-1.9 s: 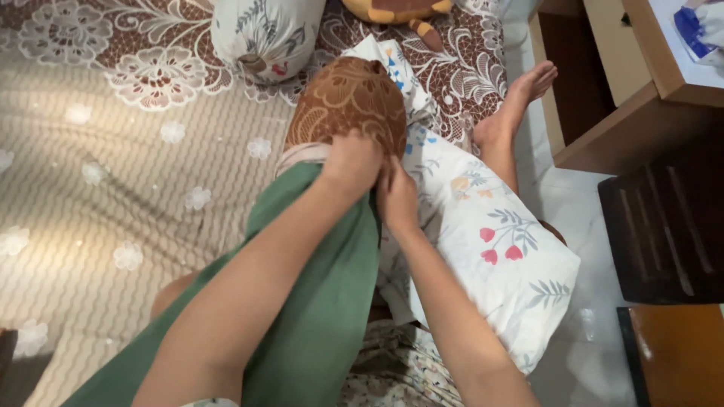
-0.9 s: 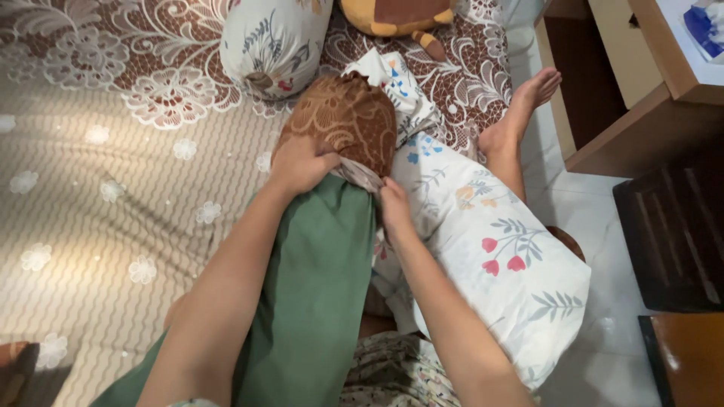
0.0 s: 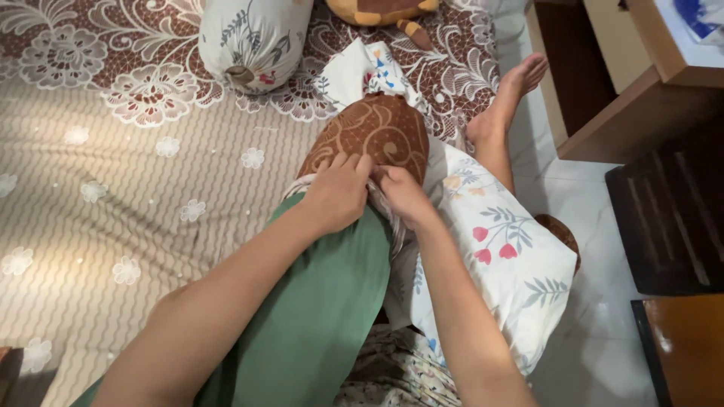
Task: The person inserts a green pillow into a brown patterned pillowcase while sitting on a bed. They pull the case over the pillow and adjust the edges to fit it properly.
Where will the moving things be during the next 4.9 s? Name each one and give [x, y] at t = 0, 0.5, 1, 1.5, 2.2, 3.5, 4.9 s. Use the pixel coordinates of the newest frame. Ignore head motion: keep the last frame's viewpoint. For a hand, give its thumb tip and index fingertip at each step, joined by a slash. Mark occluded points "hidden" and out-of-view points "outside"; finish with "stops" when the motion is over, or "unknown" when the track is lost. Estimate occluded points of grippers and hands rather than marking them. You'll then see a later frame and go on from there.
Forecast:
green bolster pillow: [303, 317] [297, 289] [289, 330] [301, 317] [318, 307] [291, 304] [301, 302]
brown patterned pillowcase: [371, 138] [360, 132] [352, 128] [352, 131] [356, 124] [392, 149] [386, 140]
left hand: [363, 191]/[363, 174] [324, 155]/[329, 149] [343, 166]/[340, 153] [377, 173]/[379, 170] [373, 146]/[364, 152] [378, 184]/[375, 163] [375, 178]/[369, 144]
right hand: [374, 171]/[363, 170] [355, 196]/[372, 182] [378, 181]/[376, 179] [387, 166]/[379, 160] [388, 202]/[393, 182] [378, 162]/[373, 175] [398, 178]/[387, 170]

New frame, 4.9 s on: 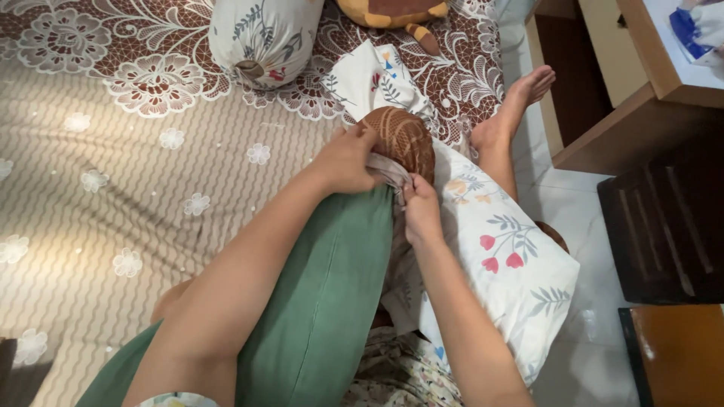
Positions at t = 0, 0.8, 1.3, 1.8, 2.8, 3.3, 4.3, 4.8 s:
green bolster pillow: [305, 303] [308, 308] [237, 292] [297, 289] [304, 302] [294, 298] [284, 305] [315, 323]
brown patterned pillowcase: [396, 145] [392, 136] [399, 151] [390, 135] [375, 136] [379, 139] [389, 147] [405, 187]
left hand: [385, 182]/[379, 148] [390, 151]/[388, 157] [389, 136]/[384, 141] [364, 155]/[363, 133] [403, 203]/[398, 160] [359, 175]/[370, 147] [383, 233]/[381, 141] [365, 260]/[352, 208]
right hand: [405, 183]/[395, 174] [409, 187]/[410, 179] [386, 204]/[398, 198] [398, 186]/[393, 182] [388, 181]/[384, 165] [378, 204]/[391, 186] [412, 170]/[406, 174] [422, 191]/[426, 185]

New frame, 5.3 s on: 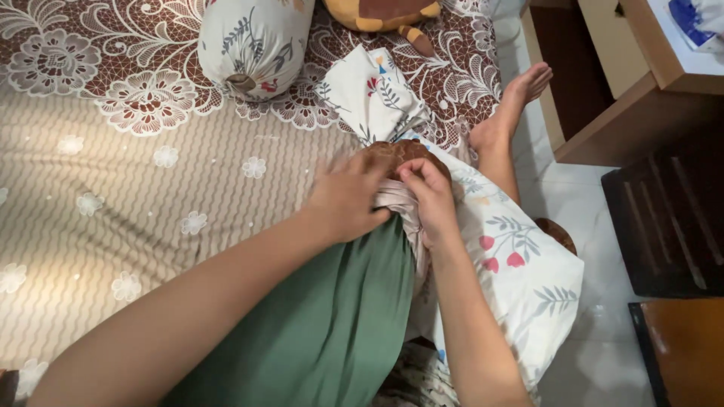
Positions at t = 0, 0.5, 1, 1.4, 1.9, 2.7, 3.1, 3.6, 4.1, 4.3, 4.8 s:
green bolster pillow: [315, 326] [322, 317] [296, 304] [311, 313] [319, 325] [331, 318] [327, 311] [316, 303] [295, 308] [299, 300] [298, 314]
brown patterned pillowcase: [402, 167] [406, 161] [373, 161] [383, 161] [382, 156] [392, 162] [397, 159] [388, 156] [389, 167] [377, 170] [380, 167]
left hand: [391, 217]/[387, 163] [378, 159]/[377, 155] [319, 165]/[332, 158] [371, 209]/[374, 157] [409, 183]/[402, 175] [406, 193]/[413, 171] [383, 162]/[390, 155] [370, 150]/[349, 144] [348, 160]/[339, 169] [336, 164]/[326, 172] [374, 193]/[375, 175]
right hand: [406, 172]/[404, 171] [385, 207]/[399, 185] [380, 206]/[378, 198] [408, 193]/[399, 187] [408, 205]/[415, 194] [428, 192]/[417, 181] [409, 194]/[415, 182] [411, 198]/[412, 198] [386, 202]/[390, 176] [379, 197]/[380, 181] [377, 191]/[386, 181]

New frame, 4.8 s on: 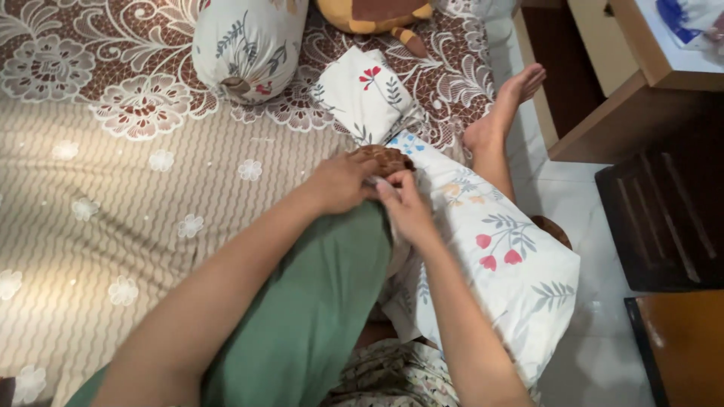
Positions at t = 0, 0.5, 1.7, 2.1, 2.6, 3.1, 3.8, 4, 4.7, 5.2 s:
green bolster pillow: [300, 311] [296, 302] [301, 323] [312, 324] [317, 321] [306, 307] [321, 311] [329, 321] [327, 309] [312, 304]
brown patterned pillowcase: [380, 164] [386, 171] [392, 165] [399, 169] [404, 172] [401, 174] [393, 168] [395, 173] [412, 180] [402, 181]
left hand: [375, 190]/[376, 172] [364, 169]/[364, 161] [378, 161]/[373, 154] [393, 178]/[385, 168] [392, 185]/[399, 167] [383, 160]/[387, 162] [388, 206]/[365, 147] [387, 217]/[361, 155] [397, 212]/[388, 180] [368, 237]/[389, 167]
right hand: [378, 187]/[386, 178] [389, 221]/[394, 217] [390, 199]/[403, 186] [407, 195]/[410, 190] [406, 200]/[400, 185] [406, 223]/[412, 203] [408, 205]/[409, 188] [422, 207]/[424, 182] [410, 202]/[403, 187] [390, 218]/[405, 201]

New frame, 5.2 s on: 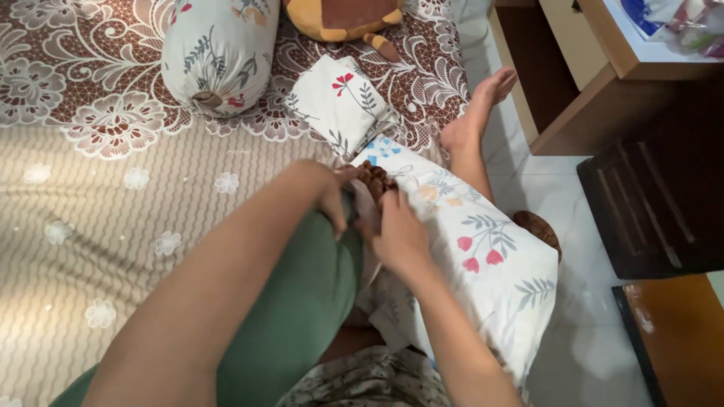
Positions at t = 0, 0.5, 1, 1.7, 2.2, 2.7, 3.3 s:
green bolster pillow: [288, 317] [285, 306] [294, 313] [292, 304] [272, 289] [286, 284] [315, 273]
brown patterned pillowcase: [371, 185] [368, 183] [370, 185] [370, 186] [352, 180] [356, 184] [361, 186]
left hand: [340, 245]/[360, 173] [352, 219]/[345, 163] [366, 200]/[366, 177] [351, 180]/[351, 176] [325, 174]/[324, 159] [331, 179]/[333, 169] [349, 194]/[343, 174]
right hand: [362, 223]/[376, 206] [378, 216]/[375, 206] [379, 204]/[371, 201] [382, 241]/[385, 225] [373, 205]/[360, 205] [375, 218]/[384, 220] [379, 223]/[384, 212]

